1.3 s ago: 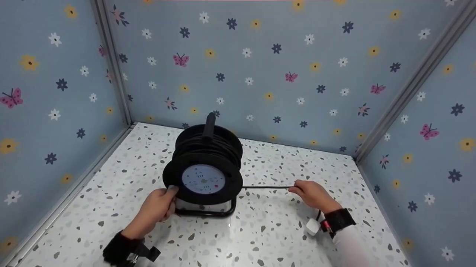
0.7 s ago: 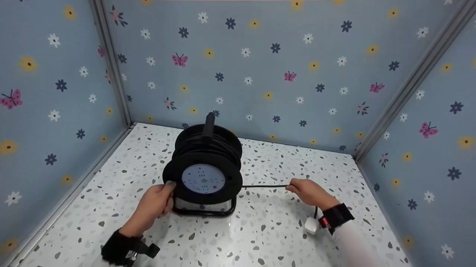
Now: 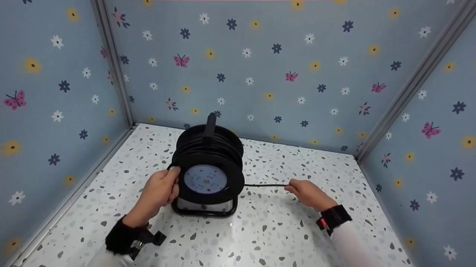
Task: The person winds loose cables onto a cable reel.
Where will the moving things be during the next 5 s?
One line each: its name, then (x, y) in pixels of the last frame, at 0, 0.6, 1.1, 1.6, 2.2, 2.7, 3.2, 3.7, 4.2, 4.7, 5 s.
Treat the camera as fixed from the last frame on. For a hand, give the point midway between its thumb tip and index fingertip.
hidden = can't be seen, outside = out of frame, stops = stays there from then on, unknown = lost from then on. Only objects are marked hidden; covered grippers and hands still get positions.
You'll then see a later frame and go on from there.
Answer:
black cable with white plug: (274, 185) (265, 184) (256, 183) (253, 181) (248, 187) (246, 188) (246, 191) hidden hidden hidden hidden
left hand: (173, 173) (188, 166) (207, 167) (224, 171) (235, 183) (236, 192) (233, 196) (231, 197) (227, 200) (223, 203) (217, 204)
right hand: (282, 187) (269, 185) (258, 184) (252, 184) (241, 187) (237, 187) (234, 188) (245, 185) (271, 180) (251, 167) (240, 164)

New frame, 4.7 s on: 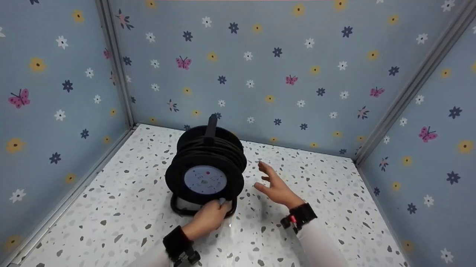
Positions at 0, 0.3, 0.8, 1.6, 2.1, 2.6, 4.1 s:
black cable with white plug: hidden hidden hidden hidden hidden (175, 145) (202, 131)
left hand: (223, 203) (216, 205) (206, 207) (179, 198) (171, 188) (172, 176) (204, 165)
right hand: (251, 169) (240, 165) (239, 166) (237, 167) (238, 166) (237, 168) (234, 170)

